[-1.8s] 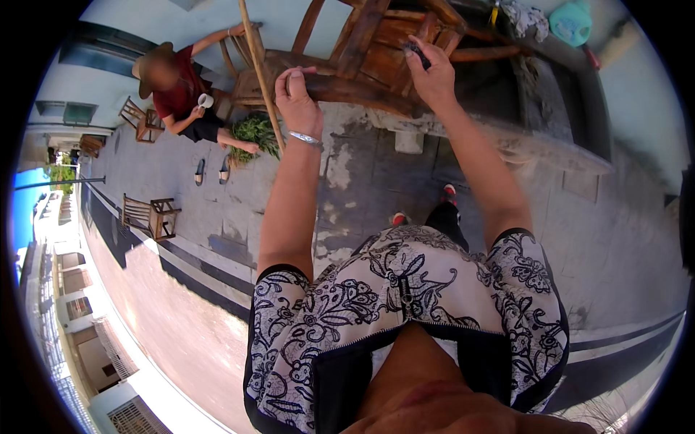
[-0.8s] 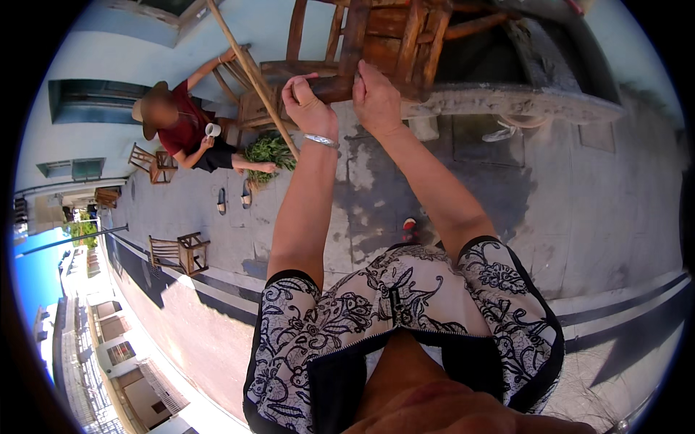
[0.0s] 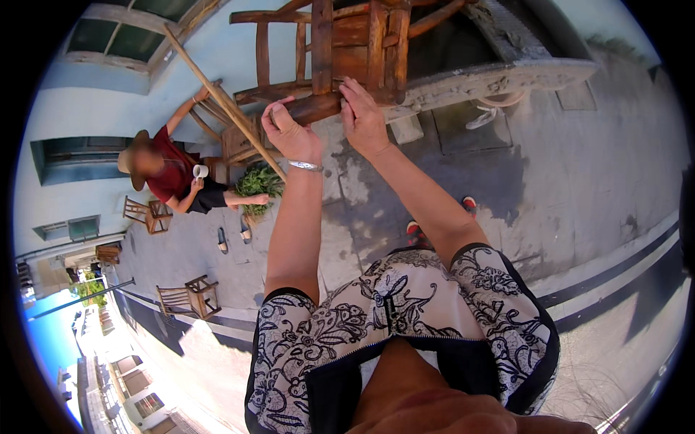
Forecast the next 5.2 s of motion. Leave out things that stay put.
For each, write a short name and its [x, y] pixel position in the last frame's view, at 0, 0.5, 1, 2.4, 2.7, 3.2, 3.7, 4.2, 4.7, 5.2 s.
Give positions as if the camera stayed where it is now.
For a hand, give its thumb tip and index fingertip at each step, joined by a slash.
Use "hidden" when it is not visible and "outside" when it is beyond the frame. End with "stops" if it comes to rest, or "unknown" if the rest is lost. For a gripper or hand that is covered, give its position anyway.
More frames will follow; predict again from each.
brown wooden chair: [353, 46] [349, 50] [350, 48] [351, 53] [350, 56] [349, 55] [348, 54] [351, 52] [328, 63] [307, 72]
steel wool scrubber: [340, 87] [377, 92] [388, 92] [414, 101] [400, 114] [399, 117] [389, 90] [413, 75] [434, 64] [408, 50]
left hand: [276, 102]/[276, 103] [270, 106]/[272, 104] [272, 106]/[272, 106] [277, 107]/[276, 108] [276, 109]/[275, 110] [280, 111]/[277, 112] [283, 110]/[282, 111] [284, 114]/[281, 112] [249, 146]/[254, 139] [233, 175]/[238, 167]
right hand: [349, 101]/[347, 85] [379, 98]/[379, 84] [392, 92]/[392, 77] [413, 102]/[418, 93] [398, 112]/[404, 104] [400, 117]/[404, 108] [397, 95]/[389, 89] [398, 76]/[391, 73] [434, 62]/[432, 56] [424, 70]/[421, 59]

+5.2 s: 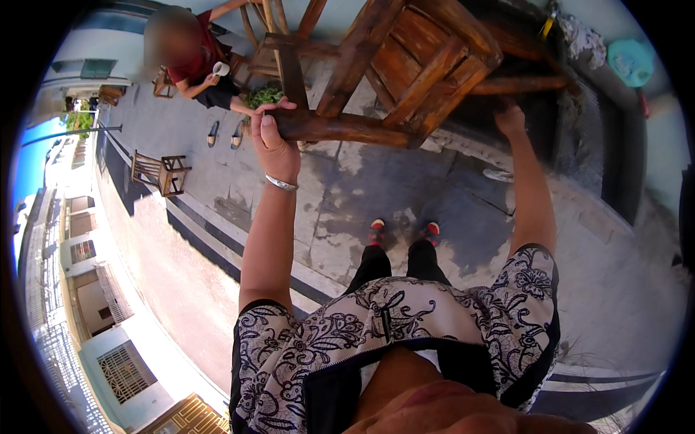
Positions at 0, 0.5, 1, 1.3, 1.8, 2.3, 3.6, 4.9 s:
brown wooden chair: [402, 56] [426, 64] [419, 53] [433, 49] [434, 51] [437, 51] [436, 51] [445, 67]
steel wool scrubber: [502, 95] [486, 63] [448, 79] [403, 89] [417, 70] [413, 69] [362, 76] [371, 102]
left hand: [266, 115]/[274, 107] [326, 92]/[326, 89] [353, 81]/[352, 79] [361, 77]/[359, 75] [357, 83]/[355, 79] [341, 81]/[341, 79] [334, 77]/[344, 74] [339, 81]/[357, 77]
right hand: [496, 108]/[500, 97] [489, 74]/[487, 53] [445, 81]/[451, 62] [412, 100]/[401, 84] [428, 75]/[424, 59] [422, 76]/[420, 61] [362, 80]/[362, 65] [374, 110]/[381, 99]

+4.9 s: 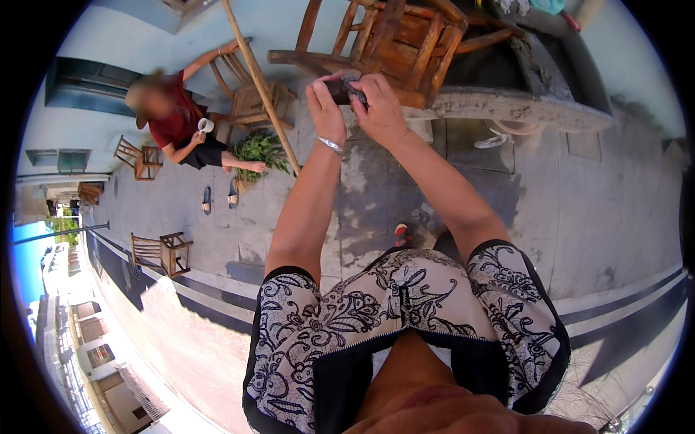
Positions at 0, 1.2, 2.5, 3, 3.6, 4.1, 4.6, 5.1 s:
steel wool scrubber: [350, 92] [356, 83] [390, 97] [378, 91] [421, 89] [419, 98] [436, 112] [409, 119]
left hand: [316, 82]/[330, 78] [329, 86]/[312, 73] [312, 91]/[321, 82] [307, 90]/[317, 82] [305, 92]/[317, 86] [313, 89]/[320, 84] stops
right hand: [354, 99]/[357, 86] [351, 79]/[351, 79] [388, 94]/[389, 88] [383, 87]/[383, 81] [427, 91]/[423, 82] [427, 94]/[423, 88] [426, 109]/[432, 107] [408, 119]/[412, 116]

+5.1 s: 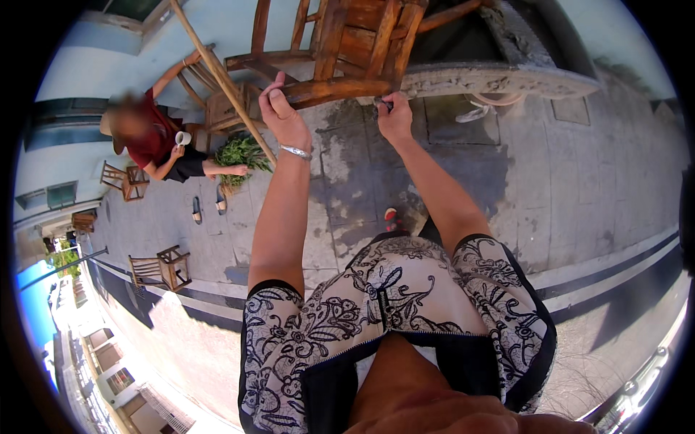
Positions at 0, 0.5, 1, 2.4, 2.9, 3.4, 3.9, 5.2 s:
brown wooden chair: [361, 35] [360, 39] [357, 36] [354, 35] [360, 32] [358, 29] [383, 7] [373, 30]
steel wool scrubber: [382, 105] [401, 95] [400, 105] [398, 92] [441, 79] hidden hidden [454, 11]
left hand: [273, 91]/[281, 83] [276, 95]/[285, 87] [273, 97]/[283, 88] [281, 90]/[289, 84] [286, 89]/[292, 84] [259, 115]/[270, 104] [364, 66]/[333, 37] [382, 40]/[363, 40]
right hand: [381, 106]/[385, 102] [397, 92]/[400, 88] [394, 102]/[397, 98] [392, 94]/[399, 89] [430, 74]/[434, 73] [449, 47]/[451, 41] [453, 49]/[449, 43] [451, 13]/[449, 10]

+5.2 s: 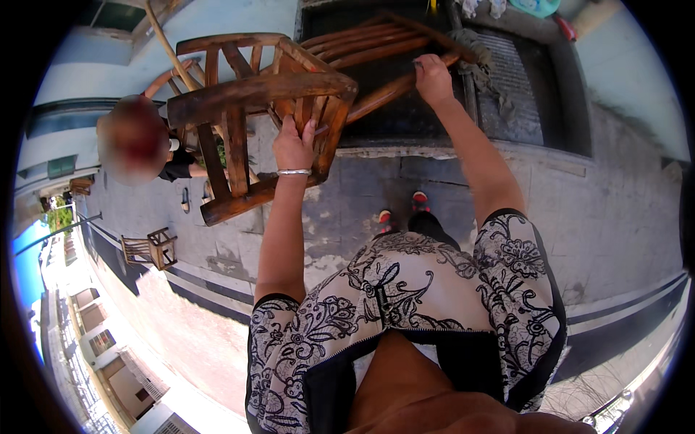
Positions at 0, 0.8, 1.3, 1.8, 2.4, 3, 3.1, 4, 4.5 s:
brown wooden chair: [306, 106] [302, 106] [300, 105] [298, 105] [300, 99] [309, 83] [314, 83] [296, 109] [299, 103]
steel wool scrubber: [418, 65] [382, 77] [377, 85] [347, 92] [352, 85] [357, 82] [376, 87] [397, 89] [377, 83]
left hand: [313, 120]/[295, 118] [306, 127]/[291, 126] [308, 128]/[291, 127] [309, 125]/[292, 125] [315, 117]/[298, 120] [326, 101]/[306, 102] [330, 98]/[309, 99] [293, 140]/[278, 142] [297, 134]/[280, 137]
right hand: [413, 68]/[412, 64] [385, 79]/[388, 78] [377, 81]/[381, 80] [345, 100]/[347, 88] [348, 93]/[353, 82] [355, 89]/[362, 78] [372, 93]/[379, 84] [392, 98]/[390, 83] [375, 84]/[377, 83]

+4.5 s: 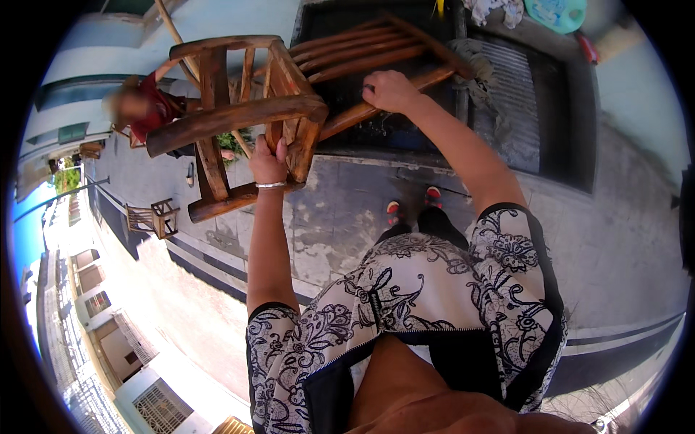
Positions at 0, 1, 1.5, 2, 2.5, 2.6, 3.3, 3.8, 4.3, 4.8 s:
brown wooden chair: [288, 106] [294, 103] [291, 106] [293, 106] [293, 106] [292, 105] [292, 102] [292, 103] [295, 111] [298, 117]
steel wool scrubber: [369, 89] hidden hidden [455, 46] [442, 50] [453, 36] [428, 37] [425, 40] [435, 23] [420, 28]
left hand: [283, 137]/[268, 138] [292, 141]/[275, 143] [293, 142]/[276, 143] [292, 141]/[275, 143] [291, 140]/[276, 143] [291, 140]/[275, 144] [304, 156]/[282, 145] [301, 163]/[287, 155] [300, 177]/[285, 173] [306, 195]/[282, 182]
right hand: [366, 90]/[370, 89] [445, 55]/[447, 54] [442, 58]/[445, 55] [453, 31]/[456, 33] [440, 42]/[444, 42] [447, 32]/[450, 31] [429, 38]/[424, 35] [426, 38]/[422, 35] [434, 24]/[435, 22] [415, 29]/[413, 22]

